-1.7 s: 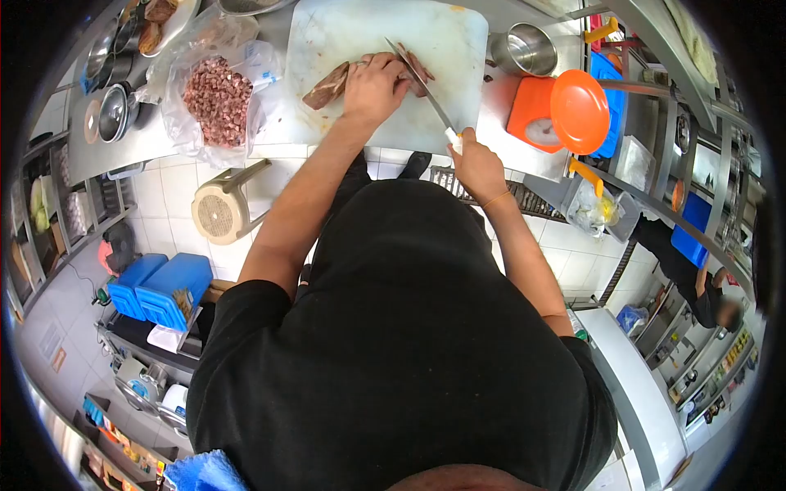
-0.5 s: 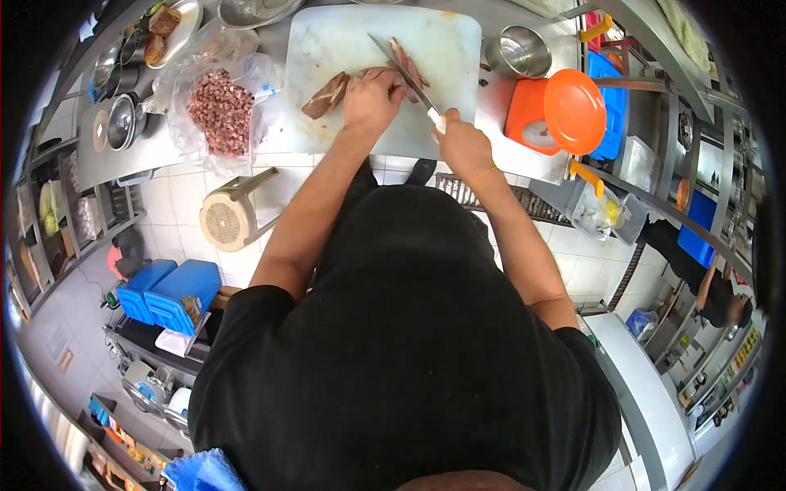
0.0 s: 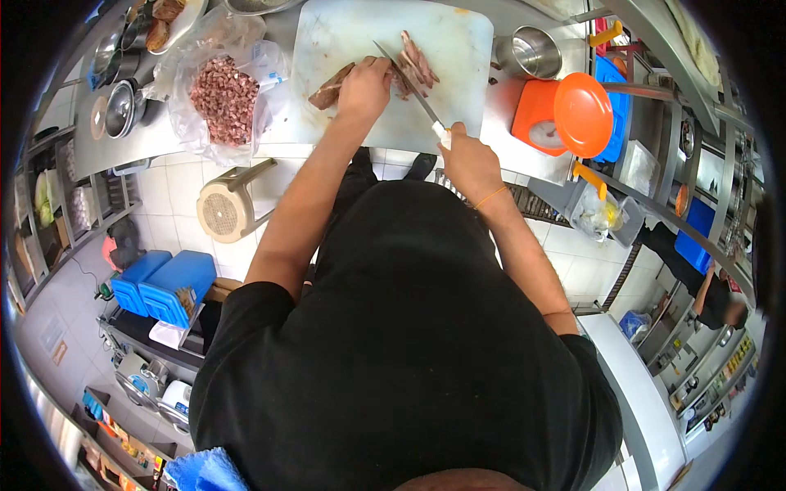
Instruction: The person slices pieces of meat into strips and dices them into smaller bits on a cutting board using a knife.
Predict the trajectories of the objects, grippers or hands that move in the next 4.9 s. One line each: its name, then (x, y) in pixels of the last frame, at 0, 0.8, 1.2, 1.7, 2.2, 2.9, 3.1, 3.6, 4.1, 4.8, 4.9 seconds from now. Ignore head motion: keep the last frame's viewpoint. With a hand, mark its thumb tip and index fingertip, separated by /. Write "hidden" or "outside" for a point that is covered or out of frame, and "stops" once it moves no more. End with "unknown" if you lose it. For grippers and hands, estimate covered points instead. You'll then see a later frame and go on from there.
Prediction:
white-handled kitchen knife: (420, 98) (400, 74) (399, 77) (449, 81) (451, 97) (482, 119) (475, 119) (461, 113) (457, 104) (441, 76) (447, 88)
bunch of cut meat strips: (409, 69) (406, 67) (406, 68) (413, 67) (414, 74) (427, 78) stops
left hand: (387, 78)/(388, 65) (380, 70)/(381, 65) (381, 70)/(381, 70) (377, 71)/(395, 51) (400, 77)/(414, 51) (430, 90)/(433, 71) (433, 95)/(430, 69) (437, 96)/(434, 72) (431, 88)/(429, 72) stops
right hand: (444, 144)/(457, 141) (426, 120)/(441, 114) (419, 125)/(434, 119) (458, 129)/(473, 125) (474, 140)/(482, 133) (485, 168)/(499, 169) (480, 167)/(494, 165) (469, 164)/(482, 162) (469, 153)/(483, 150) (459, 121)/(468, 118) (467, 138)/(475, 135)

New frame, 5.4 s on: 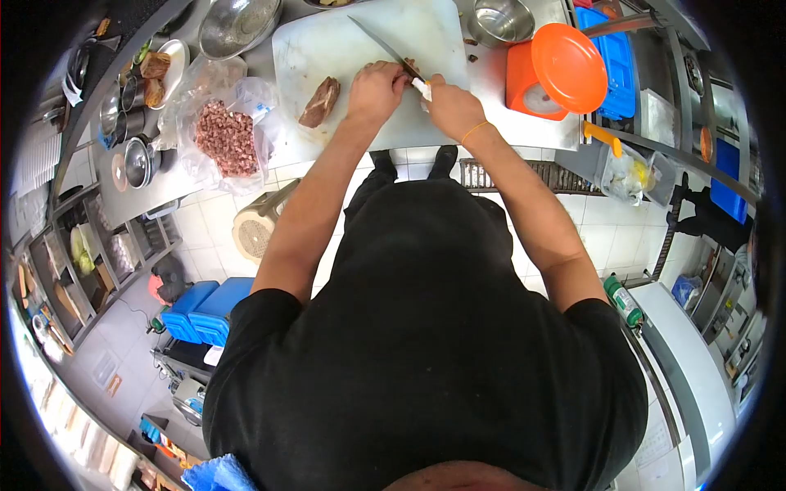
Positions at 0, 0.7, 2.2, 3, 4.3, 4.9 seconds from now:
white-handled kitchen knife: (400, 61) (395, 62) (395, 80) (401, 95) (369, 72) (383, 94)
left hand: (403, 78)/(400, 72) (396, 82)/(392, 73) (381, 86)/(379, 79) (381, 88)/(378, 83) (373, 89)/(373, 88) (367, 94)/(368, 91)
right hand: (428, 99)/(440, 91) (424, 101)/(435, 92) (425, 121)/(439, 109) (430, 137)/(445, 128) (400, 113)/(412, 103) (419, 134)/(430, 124)

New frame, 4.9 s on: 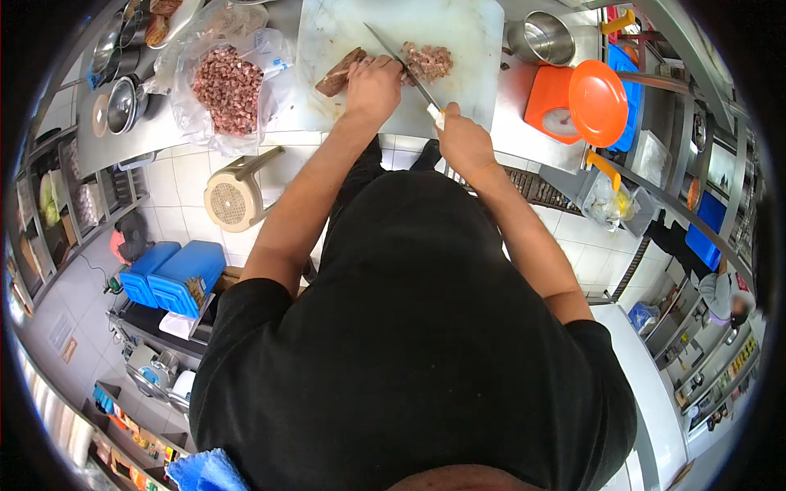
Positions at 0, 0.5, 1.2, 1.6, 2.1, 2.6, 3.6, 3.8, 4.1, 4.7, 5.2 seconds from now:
white-handled kitchen knife: (413, 79) (410, 78) (420, 70) (412, 76) (401, 61) (398, 64) (393, 71) (385, 62) (390, 70) (462, 72) (460, 109)
bunch of cut meat strips: (420, 64) (420, 64) (424, 65) (424, 65) (426, 64) (425, 64) (426, 66) (425, 66) (426, 66) (424, 67) (449, 67)
left hand: (396, 75)/(398, 72) (392, 78)/(393, 73) (392, 87)/(394, 81) (402, 90)/(404, 79) (402, 88)/(403, 81) (395, 90)/(399, 82) (387, 90)/(389, 82) (388, 91)/(390, 85) (385, 91)/(386, 88) (404, 92)/(399, 75) (471, 82)/(463, 49)
right hand: (440, 128)/(452, 120) (437, 124)/(448, 118) (440, 114)/(457, 107) (446, 122)/(459, 115) (431, 102)/(446, 93) (428, 108)/(442, 99) (414, 118)/(431, 106) (405, 113)/(422, 101) (408, 118)/(427, 104) (462, 116)/(475, 117) (454, 144)/(464, 149)

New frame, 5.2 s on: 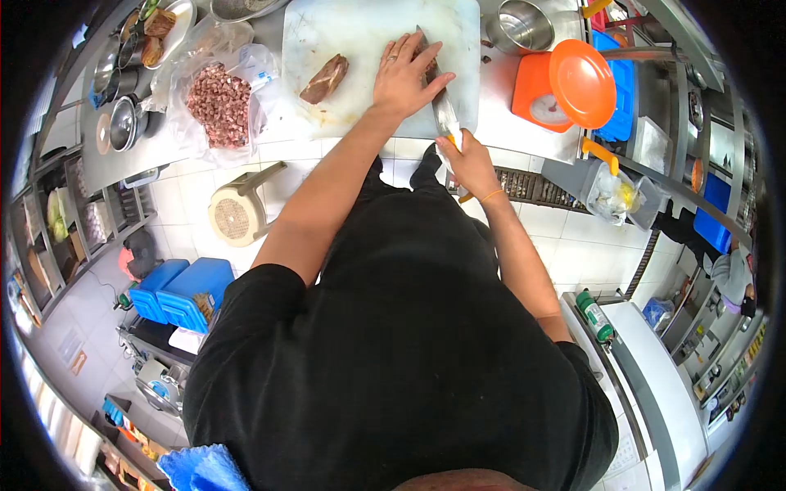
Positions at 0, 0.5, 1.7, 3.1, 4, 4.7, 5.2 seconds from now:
white-handled kitchen knife: (442, 104) (413, 121) (356, 71) (408, 94) (410, 69) (422, 104) (412, 109)
bunch of cut meat strips: (426, 64) (401, 71) (224, 95) hidden hidden hidden hidden
brown chunk of meat: (324, 79) (324, 79) (324, 79) (322, 77) (321, 82) (360, 83) (363, 83)
left hand: (450, 77)/(438, 44) (405, 63)/(407, 57) (221, 67)/(206, 67) (357, 45)/(354, 46) (323, 94)/(307, 79) (350, 73)/(335, 64) (351, 72)/(344, 66)
right hand: (438, 139)/(451, 145) (408, 152)/(420, 153) (372, 110)/(393, 106) (426, 136)/(436, 141) (426, 107)/(448, 107) (447, 146)/(463, 139) (453, 147)/(458, 139)

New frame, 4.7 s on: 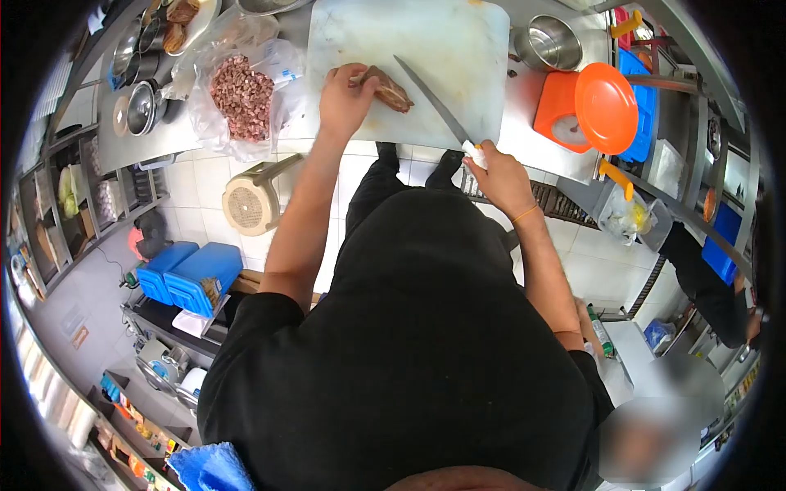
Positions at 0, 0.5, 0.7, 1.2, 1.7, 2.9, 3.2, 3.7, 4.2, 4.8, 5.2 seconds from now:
white-handled kitchen knife: (446, 115) (436, 121) (437, 120) (413, 98) (411, 95) (431, 119) (408, 97) (402, 92) (415, 101) (438, 90) (433, 84)
right hand: (468, 160)/(484, 154) (474, 162)/(479, 155) (479, 166)/(483, 162) (455, 142)/(459, 137) (451, 136)/(453, 128) (474, 162)/(475, 154) (452, 138)/(454, 131) (446, 132)/(446, 125) (455, 138)/(455, 133) (464, 130)/(474, 115) (462, 130)/(474, 113)

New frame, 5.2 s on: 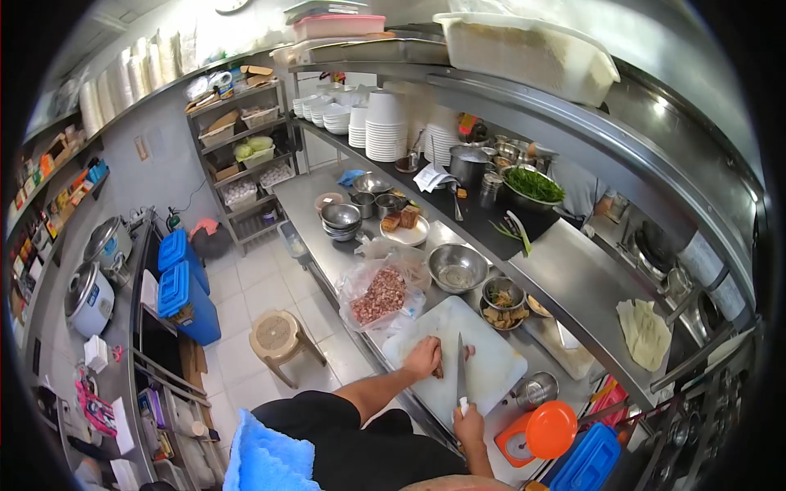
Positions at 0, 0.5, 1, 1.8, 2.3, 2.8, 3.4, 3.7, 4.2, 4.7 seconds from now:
white-handled kitchen knife: (462, 377) (461, 379) (463, 379) (459, 379) (457, 380) (470, 382) (463, 394) (464, 391) (463, 382) (462, 375)
brown chunk of meat: (436, 363) (439, 364) (440, 363) (431, 364) (433, 364) (447, 365) (454, 370) stops
left hand: (439, 349)/(438, 345) (440, 348)/(441, 344) (442, 349)/(441, 346) (437, 352)/(435, 345) (438, 358)/(436, 350) (454, 351)/(451, 347) (457, 359)/(457, 354) stops
right hand: (455, 410)/(468, 407) (455, 411)/(467, 409) (458, 412)/(465, 411) (455, 409)/(465, 408) (453, 407)/(463, 405) (461, 407)/(469, 411) (459, 424)/(468, 425) (463, 425)/(472, 424) (465, 417)/(472, 411) (462, 410)/(467, 408)

